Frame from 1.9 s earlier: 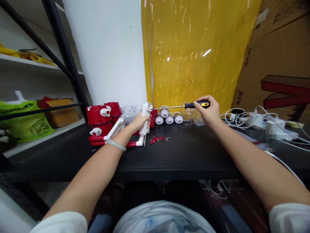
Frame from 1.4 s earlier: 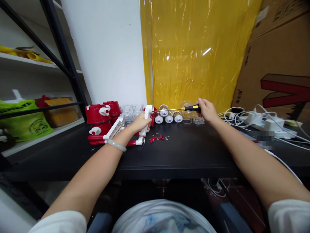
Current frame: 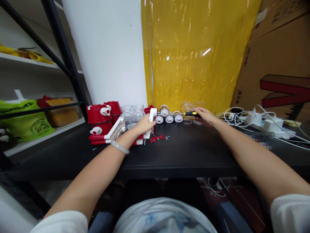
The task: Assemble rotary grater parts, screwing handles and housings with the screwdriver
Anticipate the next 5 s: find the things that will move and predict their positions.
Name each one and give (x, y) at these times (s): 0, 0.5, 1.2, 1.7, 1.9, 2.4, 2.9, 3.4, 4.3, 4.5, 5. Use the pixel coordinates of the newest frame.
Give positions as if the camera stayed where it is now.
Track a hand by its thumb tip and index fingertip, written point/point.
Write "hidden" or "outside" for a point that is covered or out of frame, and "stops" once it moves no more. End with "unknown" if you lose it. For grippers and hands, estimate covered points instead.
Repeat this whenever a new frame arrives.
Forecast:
black and yellow screwdriver: (184, 113) (184, 112) (186, 119) (185, 117) (183, 118) (185, 117) (185, 114) (184, 118) stops
right hand: (192, 108)/(195, 112) (192, 108)/(195, 111) (191, 112)/(194, 123) (193, 110)/(196, 120) (189, 113)/(192, 123) (193, 111)/(195, 121) (195, 107)/(198, 116) (189, 113)/(191, 119) (190, 115)/(194, 125) (191, 112)/(195, 121) (188, 115)/(190, 121)

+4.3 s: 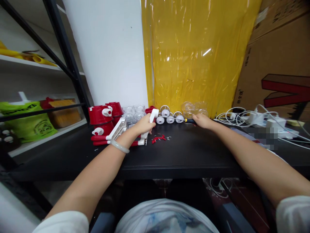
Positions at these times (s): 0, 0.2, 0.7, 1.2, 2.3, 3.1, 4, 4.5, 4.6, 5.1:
black and yellow screwdriver: (185, 120) (184, 118) (184, 118) (186, 121) (187, 117) (187, 115) (188, 118) (188, 111) (187, 111) (189, 118)
right hand: (191, 115)/(195, 126) (192, 113)/(196, 121) (189, 115)/(191, 121) (190, 117)/(193, 126) (194, 112)/(193, 116) (196, 108)/(199, 117) (196, 115)/(197, 122) (202, 105)/(202, 113) (201, 105)/(202, 112) (196, 111)/(196, 121)

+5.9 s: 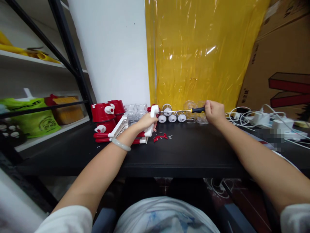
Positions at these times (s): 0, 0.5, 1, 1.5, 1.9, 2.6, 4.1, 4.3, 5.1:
black and yellow screwdriver: (190, 110) (190, 118) (189, 113) (190, 112) (192, 118) (190, 113) (191, 120) (191, 116) (192, 109)
left hand: (157, 123)/(158, 122) (159, 120)/(157, 113) (157, 121)/(157, 114) (158, 122)/(160, 118) (160, 123)/(160, 117) (158, 124)/(160, 120) (159, 123)/(160, 116) (159, 122)/(160, 115) (158, 120)/(157, 112)
right hand: (204, 103)/(206, 111) (200, 108)/(196, 120) (201, 104)/(200, 115) (200, 105)/(201, 111) (196, 114)/(199, 120) (198, 107)/(201, 113) (194, 115)/(196, 123) (197, 109)/(201, 119) (207, 99)/(206, 105)

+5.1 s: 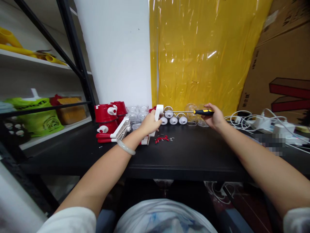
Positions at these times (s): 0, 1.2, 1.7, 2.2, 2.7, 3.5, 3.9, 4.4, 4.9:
left hand: (160, 122)/(159, 114) (159, 123)/(159, 117) (161, 125)/(161, 123) stops
right hand: (208, 102)/(208, 107) (202, 107)/(204, 107) (206, 106)/(208, 105) (200, 108)/(202, 110) (203, 108)/(204, 109) (203, 107)/(204, 110) (202, 109)/(204, 108) (200, 107)/(202, 112) (203, 105)/(202, 110)

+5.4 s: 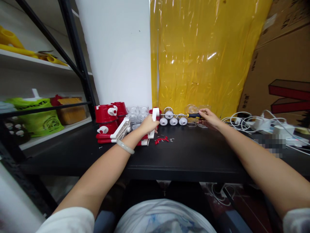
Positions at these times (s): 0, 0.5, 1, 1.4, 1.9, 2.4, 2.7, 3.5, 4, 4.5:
left hand: (157, 125)/(158, 124) (159, 127)/(160, 123) (158, 126)/(159, 123) (157, 126)/(159, 123) (157, 126)/(159, 123) (157, 126)/(158, 122) (158, 126)/(159, 122) (158, 126)/(159, 121) (159, 125)/(159, 121) (163, 114)/(160, 121)
right hand: (196, 112)/(200, 112) (202, 107)/(203, 109) (199, 112)/(201, 109) (198, 111)/(200, 111) (198, 111)/(200, 112) (198, 109)/(199, 114) (199, 112)/(203, 109) (201, 107)/(200, 113) stops

